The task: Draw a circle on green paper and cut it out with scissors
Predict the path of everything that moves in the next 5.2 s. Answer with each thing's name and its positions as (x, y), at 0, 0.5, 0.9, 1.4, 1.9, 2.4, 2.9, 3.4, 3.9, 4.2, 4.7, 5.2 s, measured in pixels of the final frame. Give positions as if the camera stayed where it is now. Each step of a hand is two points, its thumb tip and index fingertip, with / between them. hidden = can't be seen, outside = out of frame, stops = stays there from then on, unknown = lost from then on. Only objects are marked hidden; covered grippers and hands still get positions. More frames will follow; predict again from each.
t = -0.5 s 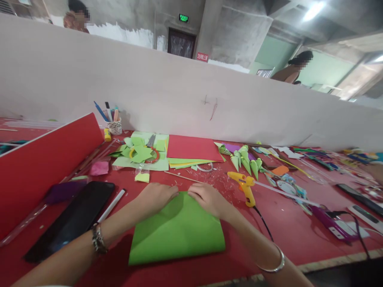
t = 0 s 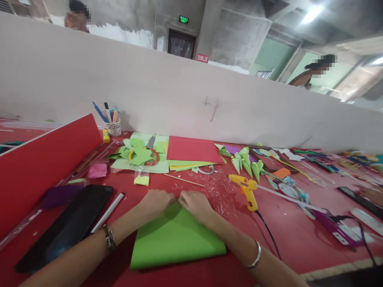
folded green paper sheet: (178, 235) (183, 236) (180, 236) (177, 236) (175, 235) (176, 231) (176, 233) (174, 233) (173, 209) (173, 234) (151, 242) (171, 256)
left hand: (172, 198)/(168, 203) (178, 240)/(187, 222) (166, 267)/(183, 228) (133, 286)/(163, 227) (128, 284)/(159, 225) (126, 281)/(159, 224) (132, 285)/(159, 225) (134, 284)/(160, 224) (170, 229)/(169, 231) (183, 208)/(172, 216) (151, 205)/(141, 215) (175, 216)/(165, 228)
right hand: (181, 200)/(183, 200) (180, 199)/(182, 200) (179, 199)/(182, 201) (180, 200)/(182, 201) (180, 205)/(173, 202) (152, 278)/(153, 274) (219, 267)/(208, 266) (195, 272)/(186, 238) (185, 225)/(187, 230) (196, 208)/(196, 215) (232, 192)/(220, 185) (187, 225)/(196, 232)

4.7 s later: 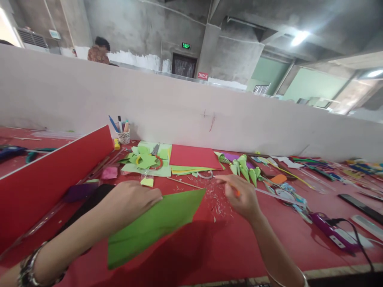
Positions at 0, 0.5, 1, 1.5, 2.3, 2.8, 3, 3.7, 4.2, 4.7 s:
folded green paper sheet: (157, 223) (173, 231) (197, 224) (183, 211) (171, 219) (173, 217) (180, 213) (193, 209) (192, 214) (177, 207)
left hand: (157, 194)/(149, 203) (176, 201)/(168, 211) (138, 176)/(138, 183) (156, 195)/(151, 204) (176, 196)/(166, 204) (170, 199)/(166, 190) (169, 202)/(168, 193) (114, 202)/(104, 187) (179, 237)/(180, 212) (179, 243)/(179, 212)
right hand: (223, 187)/(213, 181) (185, 206)/(193, 217) (212, 200)/(221, 213) (202, 189)/(204, 199) (160, 239)/(169, 191) (161, 250)/(170, 187) (170, 228)/(170, 194) (205, 204)/(201, 190) (196, 214)/(196, 195) (173, 239)/(172, 199)

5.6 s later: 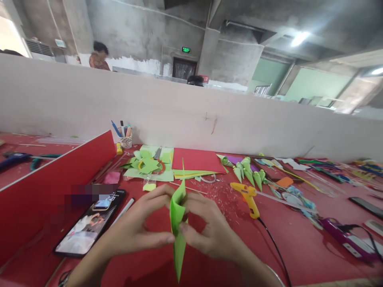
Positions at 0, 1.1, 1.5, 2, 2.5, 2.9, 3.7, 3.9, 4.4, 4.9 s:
folded green paper sheet: (178, 219) (182, 227) (185, 246) (183, 240) (181, 243) (187, 243) (196, 245) (192, 246) (163, 249) (183, 193)
left hand: (177, 239)/(183, 216) (142, 190)/(137, 199) (151, 203)/(156, 190) (179, 205)/(180, 194) (177, 209)/(179, 190) (180, 200)/(178, 204) (173, 205)/(174, 202) (177, 212)/(169, 221) (152, 215)/(141, 231) (148, 192)/(149, 180)
right hand: (178, 226)/(179, 228) (221, 183)/(220, 189) (215, 202)/(216, 188) (216, 211)/(218, 195) (218, 215)/(219, 203) (221, 207)/(216, 201) (189, 207)/(191, 215) (187, 212)/(188, 219) (221, 208)/(219, 213) (211, 187)/(209, 185)

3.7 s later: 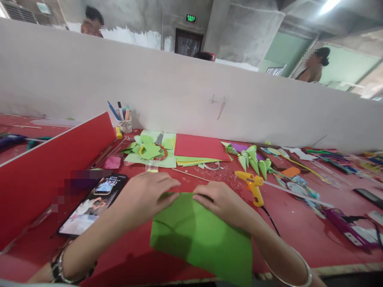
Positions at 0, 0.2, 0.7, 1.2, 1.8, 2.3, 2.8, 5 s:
folded green paper sheet: (200, 235) (196, 236) (166, 235) (186, 180) (181, 140) stops
flat green paper sheet: (193, 159) (193, 159) (193, 159) (193, 159) (193, 159) (185, 158) (186, 157) (175, 213)
left hand: (176, 194)/(177, 190) (180, 201)/(172, 209) (154, 203)/(142, 218) (149, 179)/(149, 167) (156, 192)/(161, 181) (156, 195)/(163, 187) (158, 195)/(164, 189) unknown
right hand: (193, 196)/(195, 203) (191, 201)/(192, 208) (225, 197)/(223, 201) (215, 175)/(213, 173) (201, 149)/(202, 147) (185, 160)/(186, 157) (184, 159)/(183, 159) (206, 213)/(206, 200)

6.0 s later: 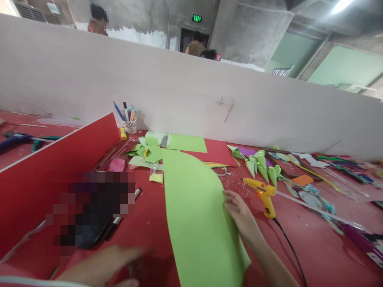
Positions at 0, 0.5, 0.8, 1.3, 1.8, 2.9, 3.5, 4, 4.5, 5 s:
flat green paper sheet: (200, 223) (207, 222) (211, 220) (189, 234) stops
white marker with black tip: (127, 207) (127, 206) (130, 213) (131, 204) (168, 197) (190, 204) (202, 197) (188, 204) (187, 215) (185, 218)
thin wooden stick: (195, 180) (195, 180) (195, 180) (195, 180) (195, 178) (196, 170) stops
left hand: (141, 259)/(152, 241) (123, 219)/(124, 211) (124, 219)/(124, 219) (126, 213)/(121, 216) (160, 205)/(157, 209) (177, 211)/(179, 217) (158, 196)/(161, 188) (156, 198)/(160, 186) (157, 198)/(161, 185) (157, 197)/(163, 187)
right hand: (224, 202)/(223, 193) (230, 198)/(222, 197) (231, 190)/(225, 194) (200, 190)/(199, 199) (198, 178)/(195, 177) (177, 206)/(176, 209) (196, 194)/(190, 197) (186, 203)/(179, 204) (186, 214)/(182, 218) (187, 223)/(182, 222)

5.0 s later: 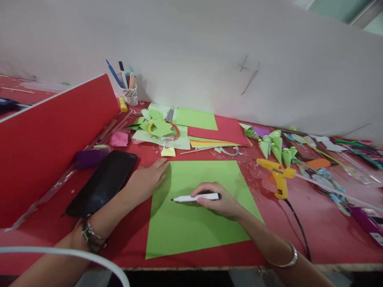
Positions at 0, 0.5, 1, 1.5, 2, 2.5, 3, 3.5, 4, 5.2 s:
flat green paper sheet: (200, 209) (202, 207) (202, 207) (203, 206) stops
white marker with black tip: (196, 198) (199, 192) (197, 195) (210, 167) (195, 193) (198, 192) (199, 192) (196, 192) (196, 184) (221, 165)
left hand: (163, 174)/(169, 164) (162, 178)/(168, 166) (162, 179)/(166, 168) (163, 181)/(167, 169) (164, 176)/(167, 166) (165, 179)/(166, 169) (165, 179)/(167, 169) (165, 179)/(167, 169) (164, 178)/(167, 170) (164, 182)/(174, 173)
right hand: (196, 201)/(191, 200) (201, 199)/(194, 196) (202, 199)/(196, 196) (217, 172)/(212, 172) (203, 195)/(193, 190) (201, 195)/(192, 191) (203, 194)/(194, 191) (200, 192)/(191, 190) (199, 186)/(191, 182) (224, 171)/(220, 164)

